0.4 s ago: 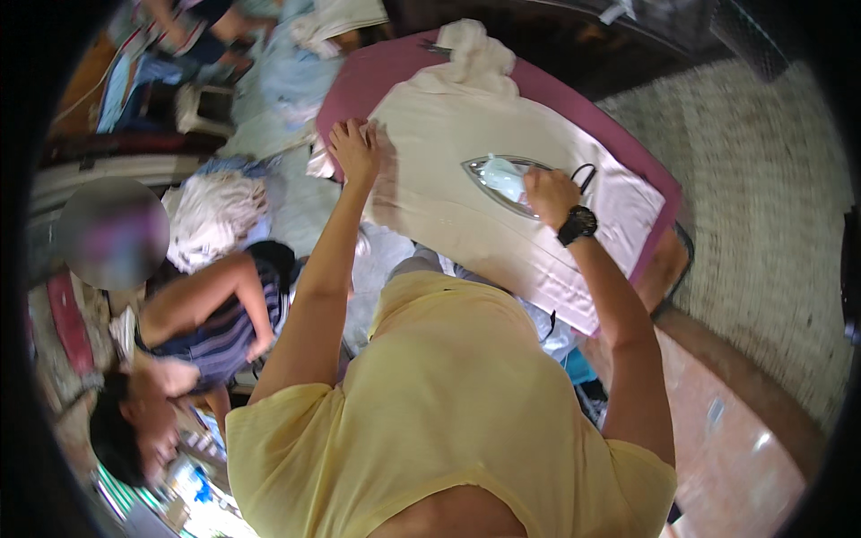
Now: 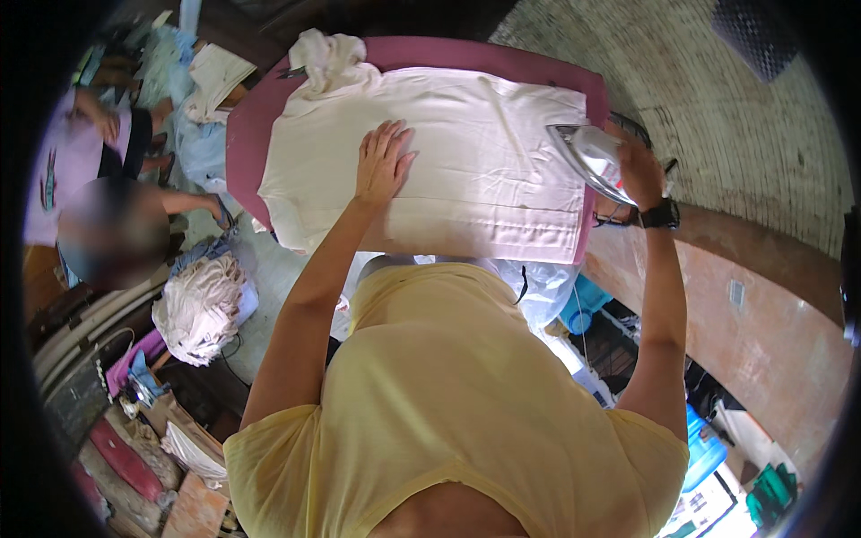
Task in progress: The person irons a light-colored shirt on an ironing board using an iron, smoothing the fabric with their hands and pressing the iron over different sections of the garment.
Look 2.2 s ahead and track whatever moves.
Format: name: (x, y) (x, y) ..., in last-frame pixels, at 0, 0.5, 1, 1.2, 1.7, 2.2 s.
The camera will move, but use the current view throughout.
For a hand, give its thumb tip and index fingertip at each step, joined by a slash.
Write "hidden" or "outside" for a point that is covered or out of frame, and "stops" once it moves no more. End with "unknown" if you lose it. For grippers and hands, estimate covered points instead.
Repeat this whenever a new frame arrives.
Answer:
white and pale blue clothes iron: (596, 161) (486, 198) (553, 201) (555, 176) (553, 144) (583, 118)
cream-colored shirt: (428, 161) (428, 161) (426, 164) (431, 162) (439, 161) (453, 159)
left hand: (409, 153)/(407, 131) (499, 84)/(508, 71) (576, 96)/(582, 93) (578, 92)/(583, 88) (485, 84)/(479, 66) (514, 121)/(516, 104)
right hand: (615, 150)/(617, 156) (488, 189)/(494, 200) (555, 197)/(560, 206) (539, 180)/(558, 187) (546, 137)/(561, 147) (586, 100)/(592, 127)

